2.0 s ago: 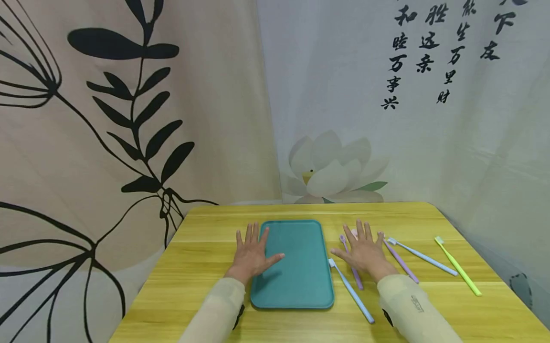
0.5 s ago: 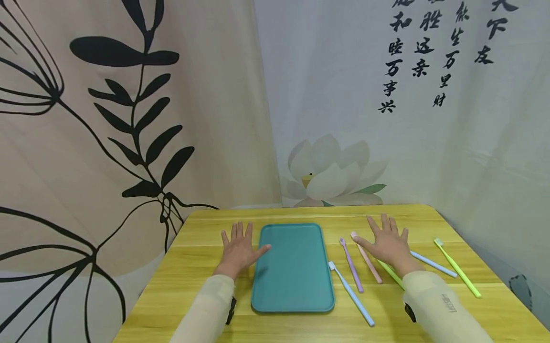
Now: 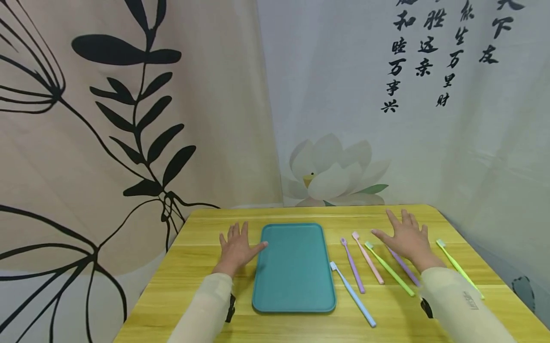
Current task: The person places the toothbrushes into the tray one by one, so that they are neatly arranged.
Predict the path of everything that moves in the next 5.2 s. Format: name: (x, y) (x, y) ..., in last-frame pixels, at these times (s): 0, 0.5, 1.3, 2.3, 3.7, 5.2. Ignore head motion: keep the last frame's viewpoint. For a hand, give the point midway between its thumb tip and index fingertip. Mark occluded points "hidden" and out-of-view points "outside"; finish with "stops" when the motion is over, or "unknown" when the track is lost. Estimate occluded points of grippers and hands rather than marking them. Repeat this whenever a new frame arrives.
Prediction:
left hand: (251, 232) (250, 231) (247, 236) (251, 250) (252, 263) (254, 263)
right hand: (375, 220) (392, 217) (422, 221) (450, 232) (461, 266) unknown

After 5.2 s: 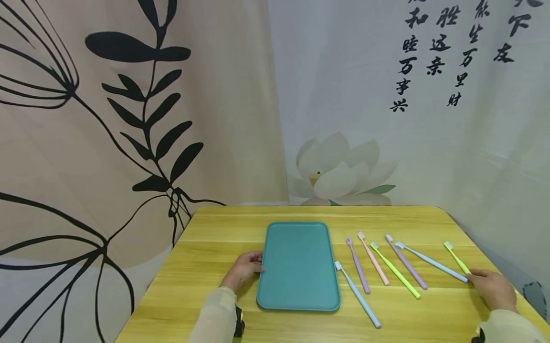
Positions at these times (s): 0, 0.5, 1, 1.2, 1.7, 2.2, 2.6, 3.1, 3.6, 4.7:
lime green toothbrush: hidden hidden (461, 258) (446, 248) (404, 235) (367, 234) (339, 238) (304, 250) (284, 257) (273, 261)

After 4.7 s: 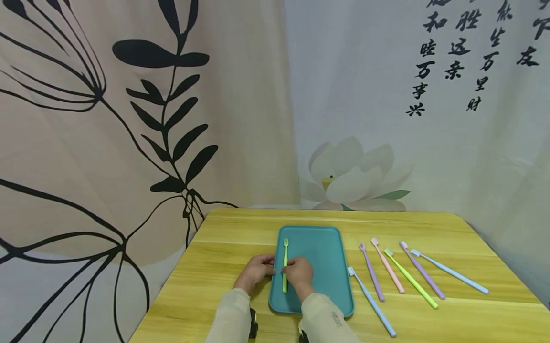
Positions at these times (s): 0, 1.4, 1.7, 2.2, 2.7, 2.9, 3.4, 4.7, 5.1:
right hand: (279, 266) (320, 242) (338, 240) (362, 239) (389, 240) (398, 241) (420, 244) (436, 262) (435, 267)

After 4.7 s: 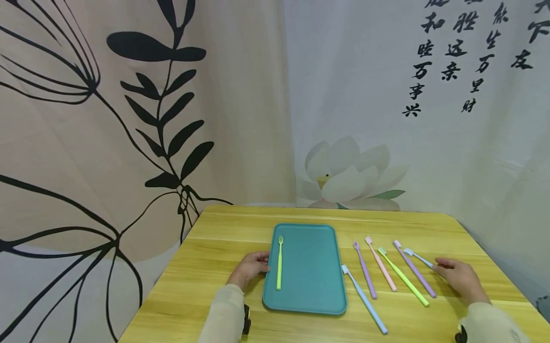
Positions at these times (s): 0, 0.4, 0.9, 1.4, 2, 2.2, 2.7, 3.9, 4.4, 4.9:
light blue toothbrush: (438, 270) (439, 270) (440, 270) (441, 267) (433, 256) (427, 251) (411, 245) (367, 241) (342, 243) (325, 250)
right hand: (428, 261) (427, 266) (428, 267) (431, 263) (425, 252) (420, 248) (404, 242) (359, 236) (337, 238) (320, 246)

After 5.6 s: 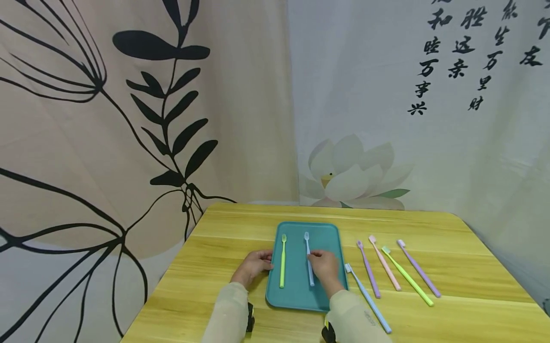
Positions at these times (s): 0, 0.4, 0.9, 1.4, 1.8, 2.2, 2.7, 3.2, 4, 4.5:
light blue toothbrush: (309, 259) (304, 262) (298, 262) (293, 262) stops
right hand: (305, 254) (299, 256) (293, 258) (289, 257) (289, 257) (295, 250) (305, 241) (328, 235) (384, 230) (409, 237)

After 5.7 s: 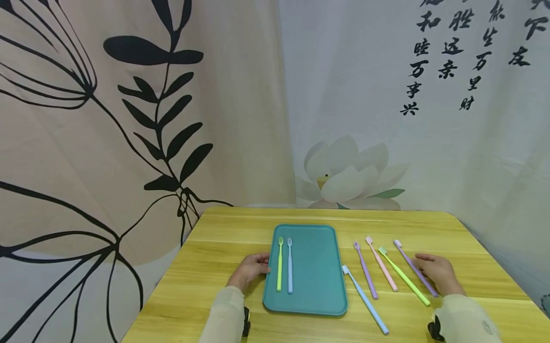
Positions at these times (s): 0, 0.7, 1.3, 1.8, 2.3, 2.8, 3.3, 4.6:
purple toothbrush: (416, 269) (414, 269) (414, 268) (416, 267) (418, 266) (415, 261) (400, 254) (359, 254)
right hand: (409, 257) (405, 259) (403, 261) (405, 259) (407, 256) (404, 249) (392, 246) (351, 247)

